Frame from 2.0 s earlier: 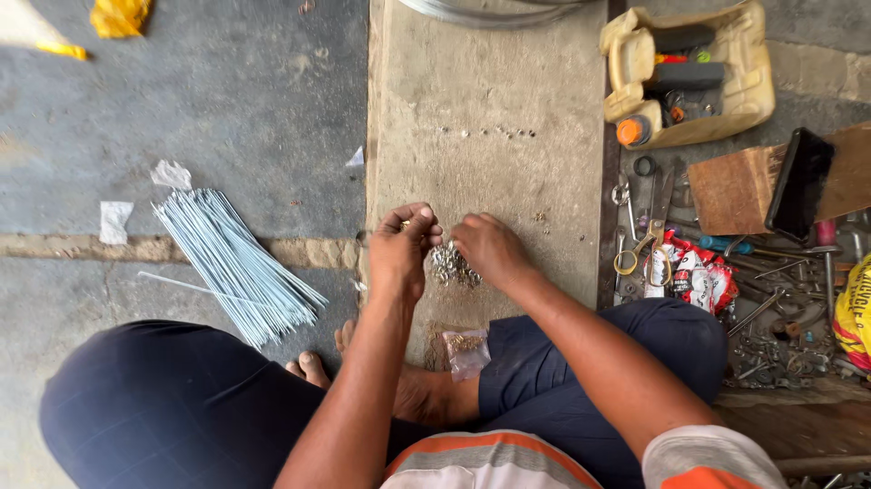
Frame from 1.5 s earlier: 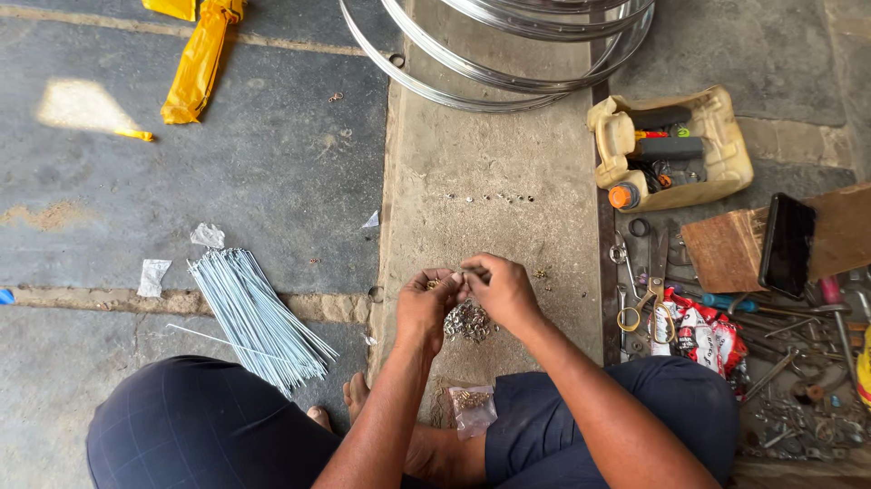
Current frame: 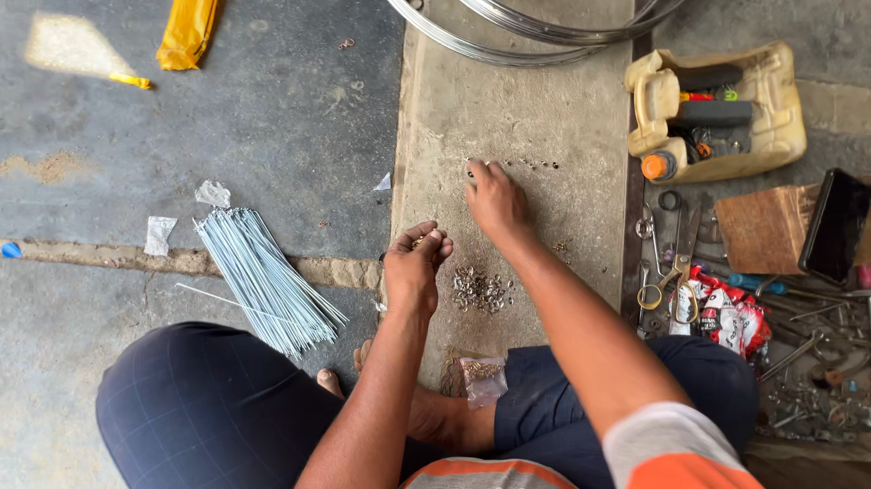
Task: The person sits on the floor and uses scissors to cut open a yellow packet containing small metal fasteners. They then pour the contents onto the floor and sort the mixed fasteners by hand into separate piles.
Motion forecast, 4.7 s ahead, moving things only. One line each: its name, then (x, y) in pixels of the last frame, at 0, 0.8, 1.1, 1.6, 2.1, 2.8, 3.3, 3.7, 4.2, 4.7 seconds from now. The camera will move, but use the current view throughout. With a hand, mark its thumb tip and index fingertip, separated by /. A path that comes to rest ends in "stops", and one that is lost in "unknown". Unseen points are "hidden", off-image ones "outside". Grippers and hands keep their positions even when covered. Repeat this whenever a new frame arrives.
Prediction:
handful of small brass washers: (423, 240) (447, 253) (445, 252) (450, 251) (435, 239) (440, 241) (449, 248) (450, 249) (451, 242) (444, 244)
small silver spoke nipple: hidden (472, 237) (461, 240) (458, 241) (479, 174) stops
small silver spoke nipple: hidden hidden hidden hidden hidden hidden (475, 244) (470, 250) (470, 137) (462, 128)
left hand: (436, 232)/(434, 227) (456, 238)/(459, 244) (455, 237)/(459, 243) (448, 236)/(460, 245) (446, 229)/(448, 227) (462, 235)/(460, 230) (470, 245)/(468, 240) (471, 250)/(467, 240) (449, 238)/(459, 228) (446, 234)/(448, 232)
right hand: (469, 193)/(473, 177) (476, 242)/(474, 236) (468, 244)/(464, 237) (468, 247)/(471, 242) (479, 177)/(483, 170) (472, 272)/(479, 265) (482, 246)/(477, 239) (478, 252)/(478, 245) (471, 143)/(472, 139) (462, 147)/(463, 130)

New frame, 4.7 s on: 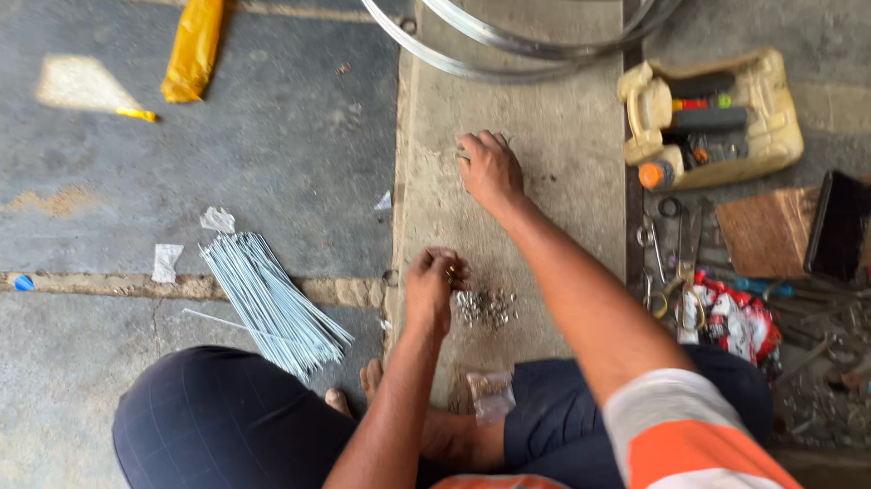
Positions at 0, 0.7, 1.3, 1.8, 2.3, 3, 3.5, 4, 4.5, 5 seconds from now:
handful of small brass washers: (448, 269) (444, 270) (440, 271) (432, 269) (423, 268) (433, 269) (444, 276) stops
small silver spoke nipple: hidden hidden (460, 270) (467, 235) (460, 159) stops
small silver spoke nipple: hidden hidden hidden hidden hidden hidden (479, 266) (470, 268) (466, 270) (477, 163)
left hand: (449, 259)/(452, 257) (455, 263)/(456, 259) (458, 270)/(457, 263) (446, 265)/(445, 254) (438, 255)/(443, 253) (444, 261)/(448, 253) (463, 264)/(463, 265) (467, 268)/(467, 262) (466, 272)/(465, 263) (454, 268)/(461, 262)
right hand: (462, 171)/(463, 155) (469, 273)/(472, 266) (466, 270)/(465, 262) (472, 234)/(472, 232) (466, 162)/(463, 150) (467, 289)/(471, 281) (482, 264)/(479, 258) (477, 268)/(476, 263) (476, 276)/(476, 268) (480, 166)/(484, 161)

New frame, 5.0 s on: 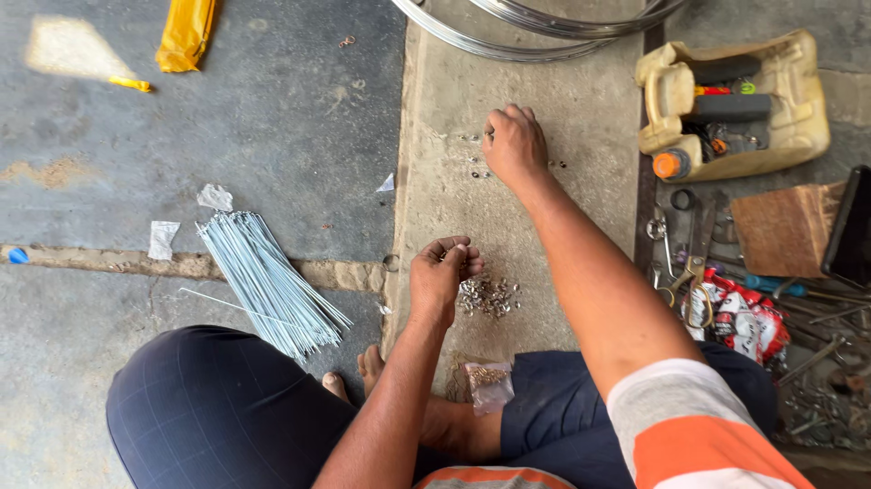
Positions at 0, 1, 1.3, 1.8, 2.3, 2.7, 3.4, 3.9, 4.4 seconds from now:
small silver spoke nipple: hidden hidden (468, 244) (466, 248) (497, 132) stops
right hand: (489, 139)/(493, 134) (473, 266)/(475, 260) (477, 245)/(472, 238) (475, 247)/(477, 241) (498, 139)/(503, 133) (492, 234)/(490, 224) (483, 247)/(481, 242) (481, 247)/(480, 243) (488, 236)/(492, 233)

